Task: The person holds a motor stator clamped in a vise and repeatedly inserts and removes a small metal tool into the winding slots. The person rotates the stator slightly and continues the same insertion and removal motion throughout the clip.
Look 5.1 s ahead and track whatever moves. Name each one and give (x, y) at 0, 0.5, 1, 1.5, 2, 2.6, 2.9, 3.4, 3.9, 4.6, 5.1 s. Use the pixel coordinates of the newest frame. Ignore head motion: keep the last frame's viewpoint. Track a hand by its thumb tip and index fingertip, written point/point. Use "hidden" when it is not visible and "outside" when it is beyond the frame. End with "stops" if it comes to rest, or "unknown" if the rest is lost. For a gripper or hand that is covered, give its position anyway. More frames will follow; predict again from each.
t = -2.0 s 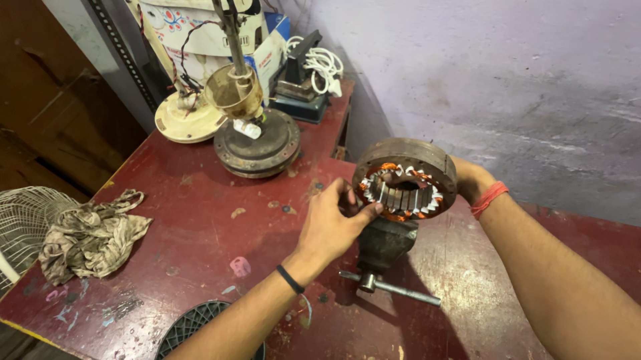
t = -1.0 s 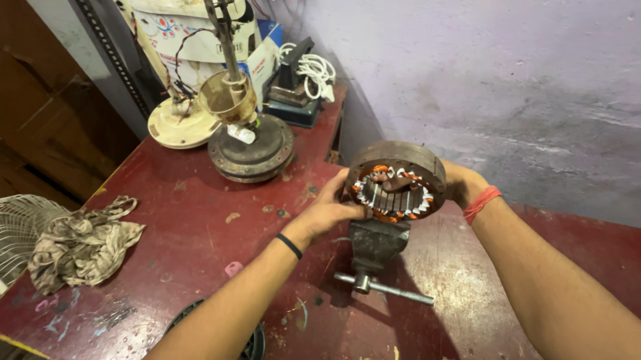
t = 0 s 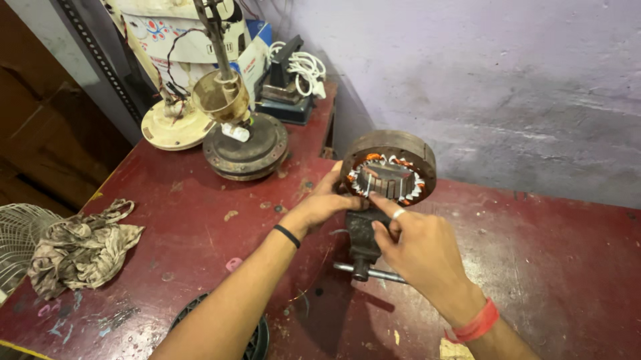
left hand: (361, 205)/(364, 163) (361, 200)/(366, 168) (363, 203)/(365, 169) (356, 199)/(370, 177) (355, 196)/(368, 176) (360, 195)/(363, 172) (363, 199)/(365, 173) (364, 201)/(368, 171) (365, 201)/(365, 171) (363, 203)/(359, 174) (357, 193)/(349, 120)
right hand: (376, 226)/(374, 196) (372, 210)/(374, 203) (401, 207)/(400, 199) (373, 211)/(370, 197) (363, 206)/(372, 206) (392, 216)/(394, 206) (398, 201)/(400, 192) (375, 221)/(373, 198) (374, 228)/(375, 205) (424, 189)/(459, 137) (375, 203)/(381, 171)

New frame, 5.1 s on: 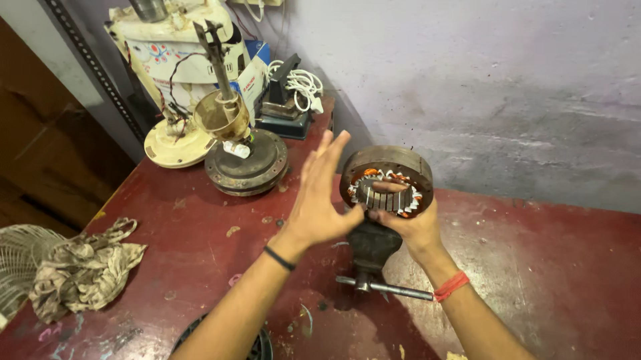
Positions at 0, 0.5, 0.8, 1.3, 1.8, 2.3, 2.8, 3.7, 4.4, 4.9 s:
black plastic wire spool: (222, 342) (222, 342) (222, 342) (222, 342) (222, 342) (222, 342) (222, 342) (222, 342) outside (209, 236)
left hand: (355, 207)/(345, 136) (365, 210)/(364, 147) (367, 213)/(370, 167) (365, 215)/(369, 170) (362, 210)/(365, 173) (360, 214)/(360, 174) (364, 215)/(361, 179) (305, 333)/(276, 247) outside/(265, 284) (156, 237)/(193, 222)
right hand: (373, 215)/(378, 184) (374, 216)/(380, 191) (377, 216)/(382, 189) (381, 219)/(385, 189) (381, 211)/(386, 186) (375, 217)/(380, 191) (374, 214)/(379, 188) (445, 236)/(448, 216) outside/(312, 323) (354, 295)/(342, 297)

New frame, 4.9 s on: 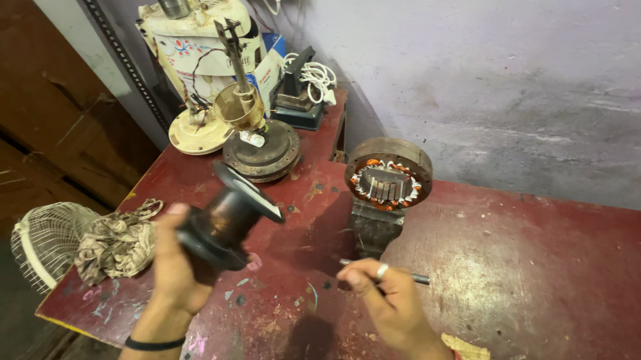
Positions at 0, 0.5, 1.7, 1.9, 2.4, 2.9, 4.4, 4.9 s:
black plastic wire spool: (228, 217) (178, 236) (237, 308) stops
thin copper wire strand: hidden hidden hidden hidden (413, 214) (389, 247) (380, 234) (375, 243)
left hand: (184, 213)/(214, 204) (131, 222)/(167, 202) (375, 197)/(377, 158) (371, 196)/(375, 170) (361, 193)/(338, 192) (379, 213)/(358, 238) (370, 200)/(351, 203) (367, 206)/(350, 215)
right hand: (352, 273)/(342, 275) (399, 272)/(396, 281) (375, 237)/(382, 233) (381, 244)/(386, 238) (449, 191)/(450, 193) (409, 153)/(406, 158) (403, 159)/(397, 163) (406, 156)/(397, 157)

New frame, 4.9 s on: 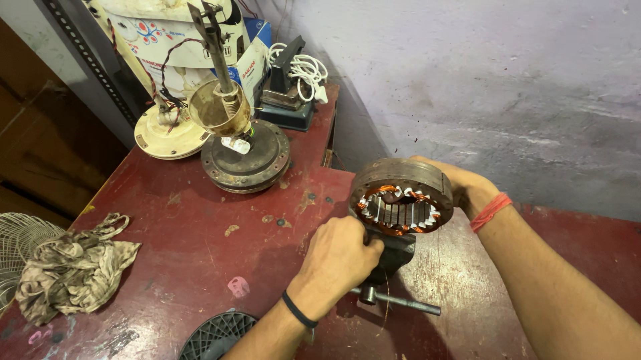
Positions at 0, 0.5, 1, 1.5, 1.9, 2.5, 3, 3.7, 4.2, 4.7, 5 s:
thin copper wire strand: (387, 285) (393, 283) (404, 291) (405, 259) (382, 243) hidden hidden hidden hidden hidden hidden
left hand: (378, 241)/(357, 250) (389, 240)/(362, 243) (395, 269)/(382, 280) (407, 264)/(404, 278) (381, 247)/(383, 262) (375, 249)/(373, 269) (374, 249)/(374, 266) (373, 250)/(371, 273) (370, 256)/(364, 276) (413, 239)/(394, 169) (357, 264)/(316, 163)
right hand: (409, 170)/(398, 170) (409, 171)/(399, 172) (401, 175)/(387, 172) (400, 186)/(384, 174) (399, 190)/(384, 175) (401, 184)/(388, 175) (399, 189)/(382, 174) (400, 206)/(382, 182) (401, 203)/(384, 181) (429, 175)/(412, 168) (473, 286)/(528, 215)

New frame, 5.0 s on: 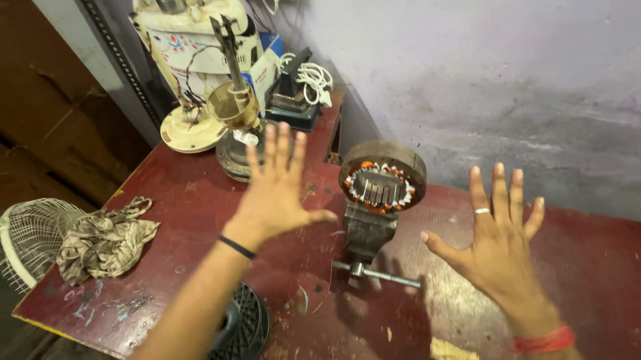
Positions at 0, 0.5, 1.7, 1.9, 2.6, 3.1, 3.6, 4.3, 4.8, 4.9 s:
thin copper wire strand: hidden hidden hidden hidden (330, 254) (330, 238) (330, 224) (327, 224) (321, 233) (321, 236)
left hand: (334, 219)/(299, 133) (261, 170)/(255, 102) (311, 171)/(317, 170) (314, 172)/(302, 144) (357, 196)/(364, 163) (353, 197)/(363, 160) (351, 196)/(362, 160) (351, 193)/(362, 160) (352, 195)/(362, 164) (352, 196)/(363, 166)
right hand: (429, 236)/(474, 175) (538, 198)/(496, 162) (418, 273)/(452, 283) (446, 247)/(466, 257) (364, 196)/(390, 156) (363, 198)/(373, 175) (362, 196)/(370, 172) (361, 194)/(368, 171) (360, 198)/(369, 175) (362, 198)/(370, 176)

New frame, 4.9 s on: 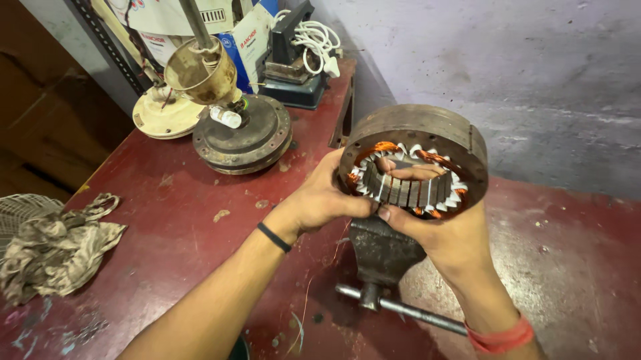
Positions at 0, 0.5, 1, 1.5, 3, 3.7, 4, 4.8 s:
thin copper wire strand: (320, 272) (322, 278) (324, 285) (327, 293) (378, 235) (362, 247) (360, 258) (359, 242)
left hand: (369, 210)/(386, 163) (411, 207)/(414, 98) (414, 203)/(441, 75) (331, 187)/(355, 130) (383, 244)/(346, 248) (335, 313)/(331, 310) (344, 299)/(339, 301) (340, 270)/(334, 284)
right hand: (385, 215)/(398, 180) (459, 201)/(526, 120) (420, 183)/(466, 98) (362, 303)/(351, 260) (401, 285)/(391, 255) (390, 275)/(381, 239) (374, 261)/(378, 232) (377, 233)/(374, 219)

